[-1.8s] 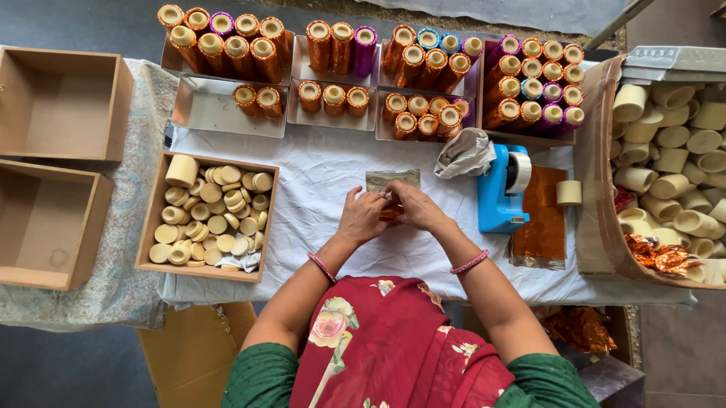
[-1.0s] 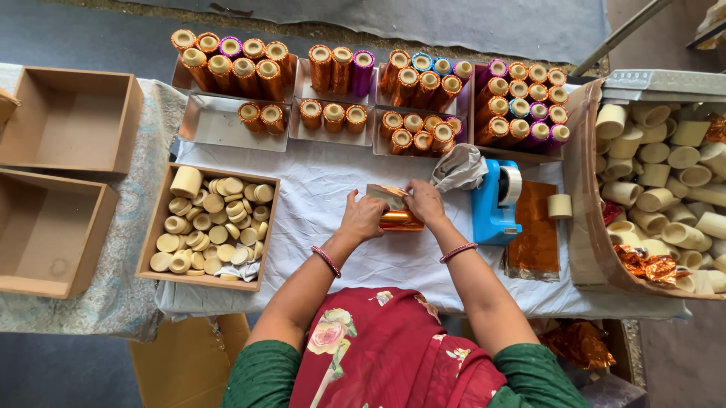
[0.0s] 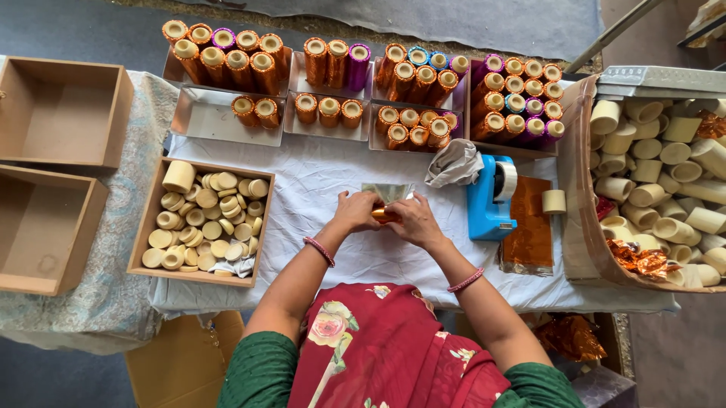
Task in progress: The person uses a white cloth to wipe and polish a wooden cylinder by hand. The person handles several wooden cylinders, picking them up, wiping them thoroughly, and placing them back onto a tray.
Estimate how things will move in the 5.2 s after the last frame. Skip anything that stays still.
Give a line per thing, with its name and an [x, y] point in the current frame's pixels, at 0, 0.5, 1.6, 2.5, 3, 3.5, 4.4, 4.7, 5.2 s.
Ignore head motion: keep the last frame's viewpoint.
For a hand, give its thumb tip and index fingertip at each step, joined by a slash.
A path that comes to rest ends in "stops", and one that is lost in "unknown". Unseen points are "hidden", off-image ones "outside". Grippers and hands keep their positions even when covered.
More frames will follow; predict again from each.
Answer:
orange foil-wrapped cylinder: [386, 214] [385, 209] [382, 196] [379, 171] [372, 201] [372, 199] [376, 197] stops
left hand: [382, 227]/[381, 207] [384, 225]/[378, 197] [377, 209]/[377, 182] [376, 175]/[372, 164] [367, 200]/[366, 191] [366, 193]/[367, 190] [372, 209]/[367, 191] stops
right hand: [389, 225]/[388, 212] [387, 220]/[389, 200] [383, 202]/[380, 182] [389, 173]/[381, 155] [380, 213]/[376, 194] [380, 204]/[373, 188] [379, 199]/[371, 190] [377, 197]/[371, 191] [442, 199]/[448, 189]

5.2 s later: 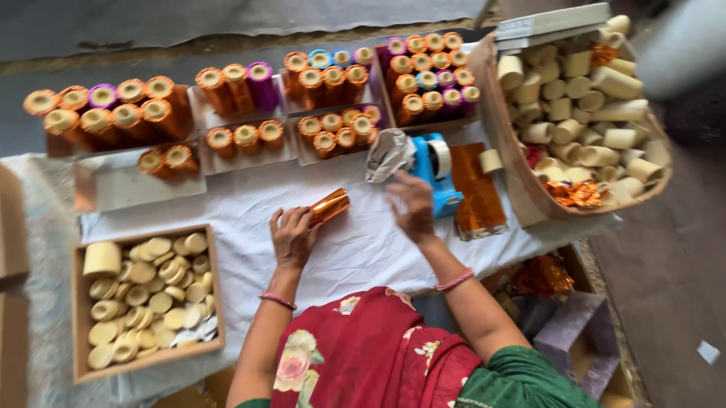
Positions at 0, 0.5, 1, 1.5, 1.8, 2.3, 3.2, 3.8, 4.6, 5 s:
right hand: [388, 199]/[390, 188] [451, 192]/[450, 193] [455, 193]/[459, 184] [457, 205]/[469, 195] [458, 211]/[467, 204] [446, 227]/[454, 222] [331, 231]/[332, 206] [331, 228]/[328, 212] [350, 236]/[345, 207] [327, 223]/[307, 184]

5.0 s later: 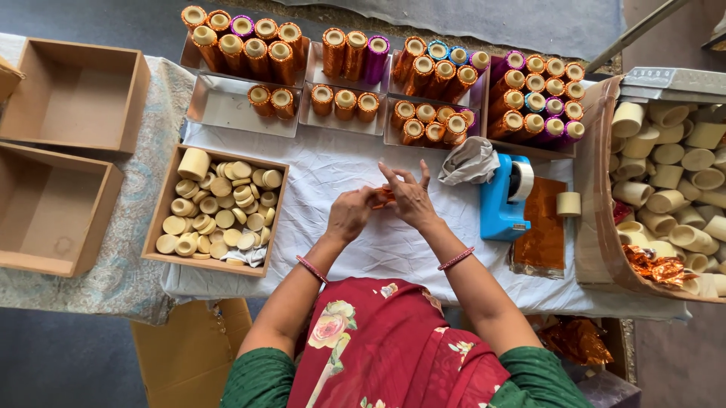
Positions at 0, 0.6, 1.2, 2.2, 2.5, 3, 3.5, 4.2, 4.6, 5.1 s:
orange foil-wrapped cylinder: [383, 197] [383, 194] [385, 193] [390, 188] stops
left hand: [375, 201]/[378, 194] [379, 205]/[378, 173] [377, 204]/[379, 175] stops
right hand: [385, 205]/[381, 162] [385, 204]/[389, 160] [402, 196]/[396, 188] [414, 195]/[393, 193] [415, 194]/[394, 192] [390, 189]/[392, 188] stops

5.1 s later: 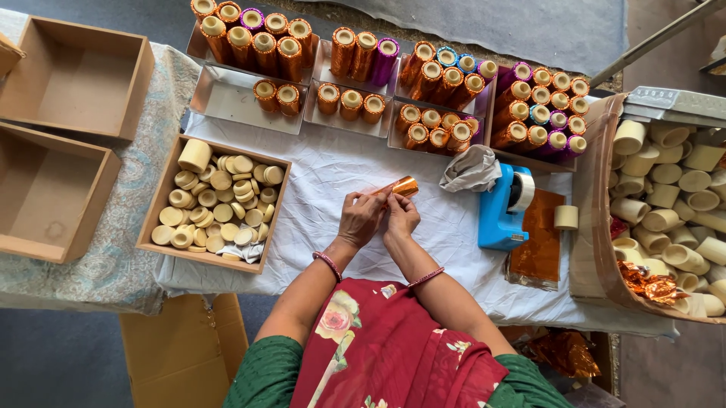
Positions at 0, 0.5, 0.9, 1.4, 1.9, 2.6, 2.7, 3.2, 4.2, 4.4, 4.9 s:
orange foil-wrapped cylinder: [395, 192] [395, 193] [394, 193] [388, 196] [384, 207] [381, 201] stops
left hand: [385, 207]/[388, 187] [384, 210]/[388, 186] [384, 208]/[388, 185] [384, 203]/[336, 177] [381, 210]/[369, 169] [379, 209]/[354, 165] [380, 210]/[355, 166] [380, 210]/[354, 174] [379, 213]/[347, 179] [377, 214]/[356, 180] [382, 216]/[361, 170]
right hand: [392, 192]/[394, 194] [404, 193]/[403, 202] [403, 194]/[414, 192] [383, 214]/[405, 179] [392, 221]/[389, 203] [381, 208]/[402, 180] [383, 205]/[403, 181] [386, 203]/[396, 196] [385, 210]/[388, 200] [388, 210]/[387, 201] [383, 216]/[378, 200]

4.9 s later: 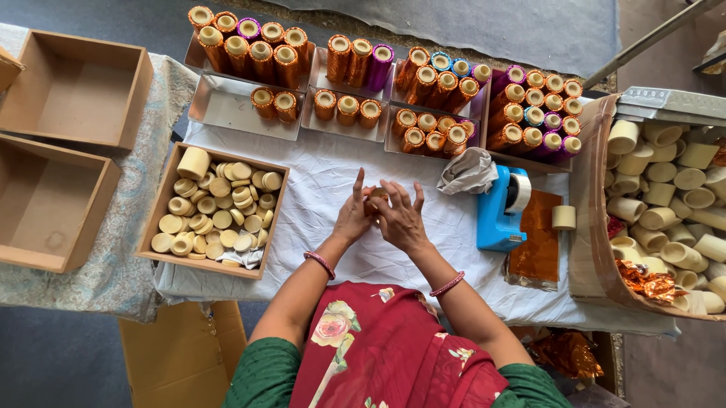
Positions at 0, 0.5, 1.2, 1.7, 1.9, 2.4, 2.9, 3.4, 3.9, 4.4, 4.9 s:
left hand: [378, 215]/[357, 170] [381, 209]/[364, 166] [388, 214]/[367, 161] [390, 208]/[377, 158] [389, 206]/[379, 157] [388, 209]/[379, 158] [388, 206]/[383, 158] [393, 221]/[389, 167] [391, 217]/[368, 163] [385, 208]/[364, 166] [385, 220]/[357, 182]
right hand: [379, 216]/[374, 200] [377, 211]/[379, 205] [378, 217]/[380, 219] [384, 213]/[385, 217] [384, 212]/[387, 219] [383, 212]/[388, 220] [384, 214]/[387, 221] [386, 217]/[389, 216] [395, 204]/[407, 186] [380, 203]/[401, 182] [385, 201]/[402, 192]

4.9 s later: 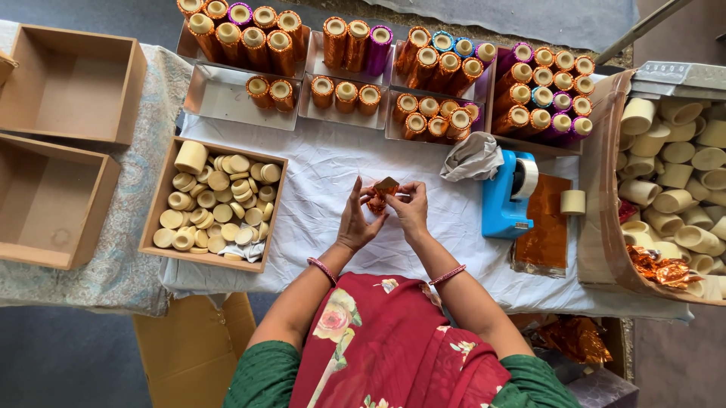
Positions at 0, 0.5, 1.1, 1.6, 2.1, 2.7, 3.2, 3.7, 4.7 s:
left hand: [386, 215]/[356, 177] [384, 217]/[361, 177] [382, 216]/[368, 180] [380, 217]/[370, 181] [382, 218]/[376, 182] [382, 209]/[374, 182] [379, 209]/[371, 181] [379, 209]/[379, 183] [387, 211]/[380, 179]
right hand: [387, 195]/[404, 185] [387, 197]/[392, 194] [390, 197]/[393, 196] [384, 208]/[385, 200] [383, 191]/[386, 174] [384, 200]/[384, 196] [389, 206]/[384, 196] [392, 208]/[383, 197] [398, 194]/[397, 198]

